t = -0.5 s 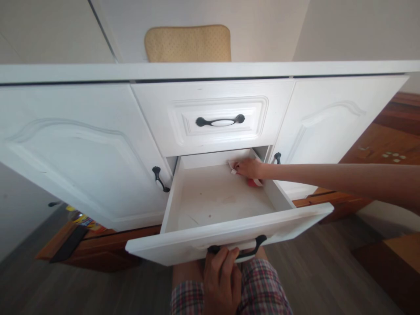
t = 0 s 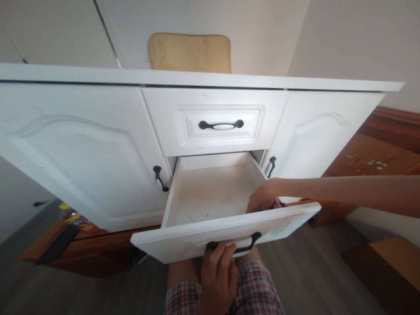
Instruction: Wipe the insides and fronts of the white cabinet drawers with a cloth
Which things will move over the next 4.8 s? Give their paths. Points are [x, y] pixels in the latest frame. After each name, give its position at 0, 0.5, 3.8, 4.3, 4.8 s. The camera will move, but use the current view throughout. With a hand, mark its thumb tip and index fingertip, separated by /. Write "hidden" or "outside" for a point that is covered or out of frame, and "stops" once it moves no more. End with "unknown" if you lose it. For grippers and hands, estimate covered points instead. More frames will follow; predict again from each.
pink and red patterned cloth: hidden hidden [331, 194] [194, 162] [254, 181]
white drawer with black handle: [230, 237] [232, 235] [219, 172] stops
left hand: [227, 259]/[232, 248] [227, 260]/[232, 247] [213, 188]/[216, 175] [201, 261]/[198, 246] [184, 267]/[184, 258]

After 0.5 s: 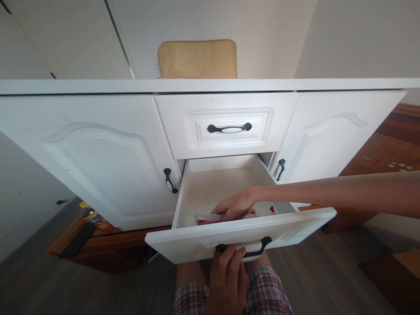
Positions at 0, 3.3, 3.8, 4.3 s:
pink and red patterned cloth: hidden [347, 199] [202, 165] [262, 183]
white drawer with black handle: [241, 239] [227, 174] stops
left hand: [236, 263]/[241, 250] [221, 191]/[224, 177] [209, 263]/[206, 248] [192, 268]/[192, 259]

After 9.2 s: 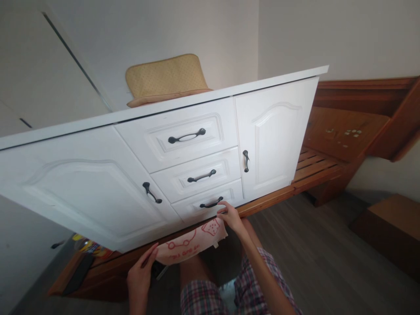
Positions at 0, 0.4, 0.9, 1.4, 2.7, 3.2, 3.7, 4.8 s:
pink and red patterned cloth: [192, 242] [189, 239] [192, 238] [195, 233] [211, 262] [217, 280] outside [233, 285]
left hand: [156, 250]/[156, 246] [155, 249]/[154, 248] [160, 251]/[158, 247] [158, 245]/[158, 245] [216, 281]/[217, 273] [217, 304]/[225, 282] [210, 308]/[215, 284] unknown
right hand: [219, 216]/[217, 206] [217, 216]/[213, 209] [219, 213]/[214, 208] [224, 206]/[219, 206] [217, 275]/[214, 268] [232, 283]/[226, 272] [219, 300]/[211, 276] [237, 262]/[230, 265]

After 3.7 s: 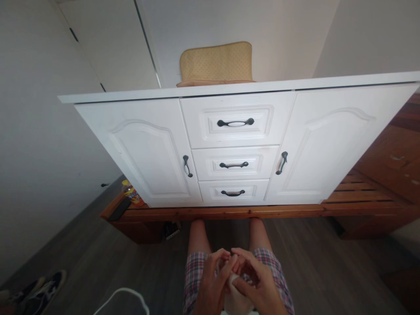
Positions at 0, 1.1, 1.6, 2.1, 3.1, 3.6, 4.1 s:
pink and red patterned cloth: [236, 291] [245, 270] [233, 269] [224, 268] [227, 253] stops
right hand: [233, 274]/[230, 252] [253, 252]/[245, 252] [245, 256]/[240, 263] [241, 255]/[232, 260] [238, 256]/[238, 255] [240, 248]/[241, 251] [246, 248]/[236, 242]

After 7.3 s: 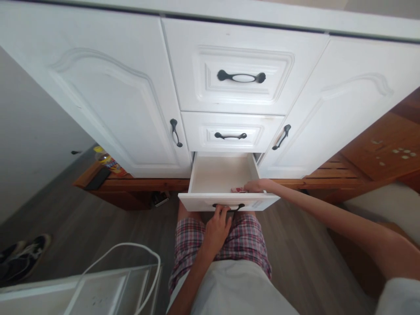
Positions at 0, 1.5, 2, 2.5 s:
pink and red patterned cloth: [240, 190] [213, 161] [212, 175] [211, 193]
right hand: [247, 196]/[247, 196] [210, 164]/[213, 160] unknown

